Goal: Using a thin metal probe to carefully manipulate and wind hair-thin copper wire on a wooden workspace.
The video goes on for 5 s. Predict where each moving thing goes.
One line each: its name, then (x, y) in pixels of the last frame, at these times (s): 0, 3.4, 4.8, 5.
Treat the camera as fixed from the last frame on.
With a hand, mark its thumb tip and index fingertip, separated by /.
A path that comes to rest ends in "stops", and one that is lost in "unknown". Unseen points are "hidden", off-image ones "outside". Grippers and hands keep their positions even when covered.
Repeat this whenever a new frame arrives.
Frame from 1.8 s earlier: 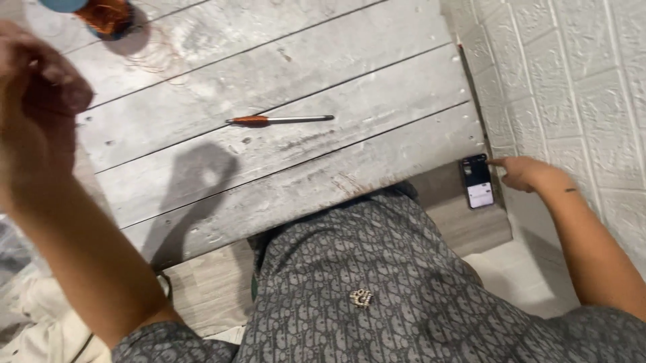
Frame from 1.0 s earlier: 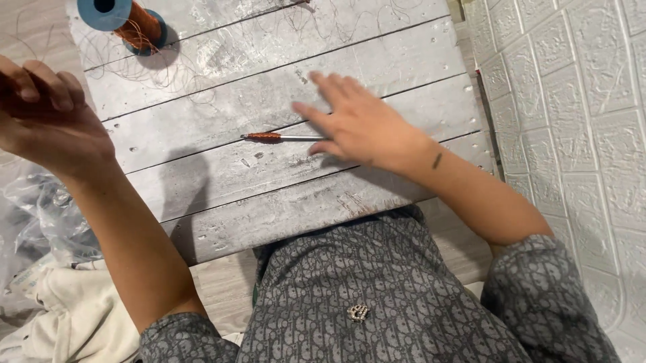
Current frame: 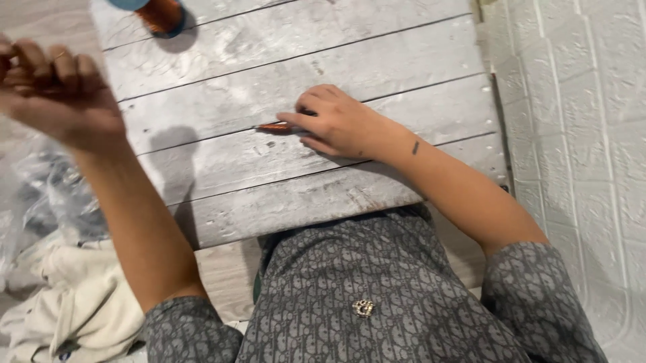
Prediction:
loose hair-thin copper wire: (167, 66) (303, 41) (259, 101) (258, 99)
left hand: outside/(24, 75) outside (114, 65)/(131, 69) (114, 66)/(133, 68)
right hand: (302, 136)/(281, 116) (321, 59)/outside (268, 123)/(251, 102) (257, 120)/(245, 103)

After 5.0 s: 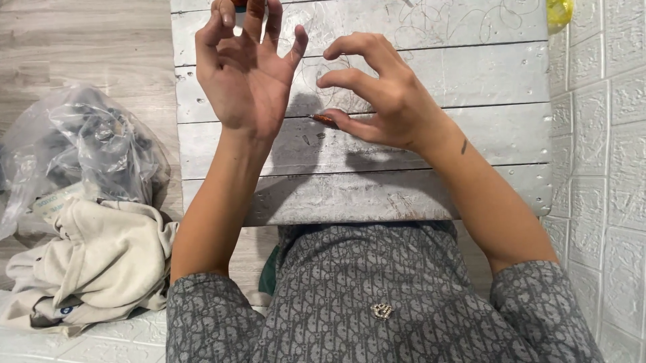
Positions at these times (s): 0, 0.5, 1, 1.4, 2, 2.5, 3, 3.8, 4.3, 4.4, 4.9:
loose hair-thin copper wire: (341, 86) (340, 86) (346, 88) (349, 82) (351, 76) (342, 50) (348, 55) (374, 82) (363, 82) (364, 83) (369, 88)
left hand: (216, 21)/(233, 28) (215, 19)/(231, 26) (220, 21)/(233, 29) (286, 45)/(276, 28) (329, 55)/(329, 54) (292, 32)/(295, 29) (280, 31)/(280, 34) (404, 31)/(405, 12) (345, 86)/(337, 65) (340, 85)/(326, 72) (352, 93)/(358, 75)
right hand: (326, 106)/(324, 87) (349, 82)/(353, 81) (367, 62)/(368, 57) (369, 50)/(371, 47) (375, 46)/(376, 38) (385, 30)/(381, 24) (382, 26)/(381, 21) (376, 34)/(378, 20) (375, 35)/(378, 26) (376, 38)/(377, 29) (364, 61)/(367, 48)

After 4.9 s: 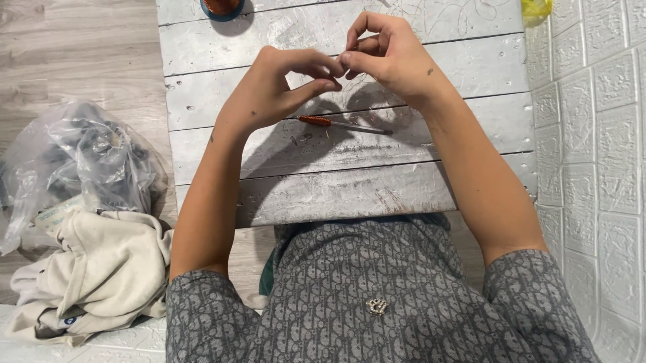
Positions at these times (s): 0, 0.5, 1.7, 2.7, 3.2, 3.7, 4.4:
loose hair-thin copper wire: (351, 89) (367, 85) (354, 78) (385, 63) (396, 66) (394, 71) (380, 80)
left hand: (335, 94)/(340, 76) (333, 80)/(336, 74) (325, 62)/(328, 59) (288, 48)/(290, 44) (272, 45)/(270, 41) (284, 39)/(293, 12) (346, 69)/(339, 71)
right hand: (346, 63)/(348, 50) (423, 13)/outside (363, 58)/(360, 58) unknown

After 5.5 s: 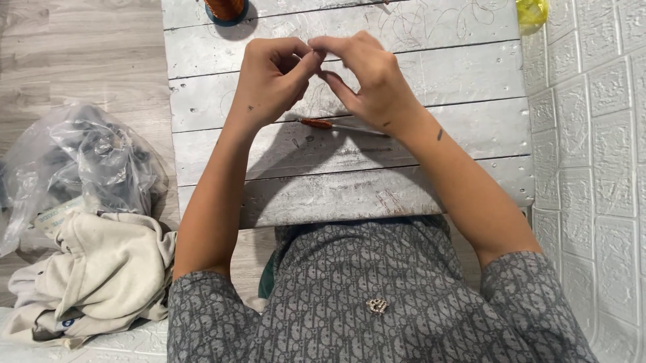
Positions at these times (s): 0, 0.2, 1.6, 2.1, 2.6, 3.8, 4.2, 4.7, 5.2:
loose hair-thin copper wire: (328, 81) (339, 76) (374, 74) (368, 79) (354, 83) (366, 77) (360, 76) (353, 77) (353, 85)
left hand: (322, 57)/(322, 72) (327, 67)/(322, 81) (210, 52)/(209, 43) (325, 29)/(328, 5) (462, 169)/(495, 128) (342, 75)/(343, 49) (346, 65)/(346, 63) (340, 44)/(334, 48) (318, 43)/(327, 56)
right hand: (325, 73)/(315, 40) (341, 53)/(334, 50) (404, 0)/(400, 2) (388, 19)/(386, 14) (382, 25)/(387, 17) (378, 21)/(385, 13) (370, 33)/(370, 24) (363, 32)/(356, 33) (364, 40)/(359, 32)

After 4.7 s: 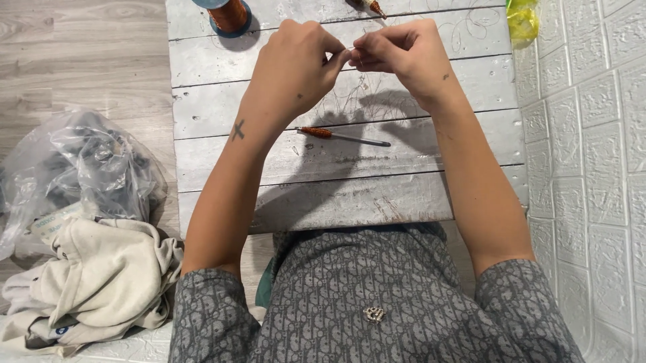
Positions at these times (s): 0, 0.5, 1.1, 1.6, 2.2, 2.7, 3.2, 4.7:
loose hair-thin copper wire: (353, 86) (353, 93) (353, 96) (354, 100) (360, 99) (367, 99) (360, 97) (372, 90)
left hand: (341, 54)/(336, 58) (320, 52)/(328, 65) (333, 110)/(330, 90) (334, 110)/(332, 91) (336, 99)/(319, 71) (327, 95)/(321, 94) (326, 90)/(320, 90) (318, 83)/(315, 88)
right hand: (364, 43)/(356, 44) (364, 50)/(359, 43) (372, 49)/(358, 49) (364, 65)/(352, 75) (352, 69)/(347, 78) unknown

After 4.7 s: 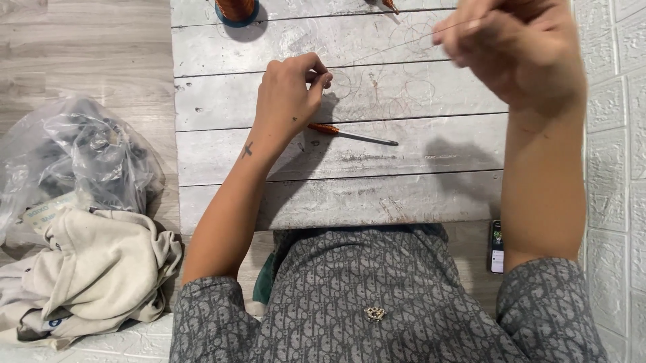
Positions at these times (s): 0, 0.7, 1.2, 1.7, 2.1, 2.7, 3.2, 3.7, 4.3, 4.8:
loose hair-thin copper wire: (384, 86) (396, 85) (408, 84) (416, 80) (433, 100) (398, 107) (394, 106) (391, 105) (388, 101) (383, 98)
left hand: (327, 77)/(323, 81) (303, 70)/(299, 74) (292, 64)/(288, 71) (288, 62)/(277, 57) (312, 81)/(314, 43) (392, 159)/(398, 154) (399, 153)/(400, 136) (389, 140)/(386, 141) (378, 112)/(378, 119) (373, 103)/(371, 108)

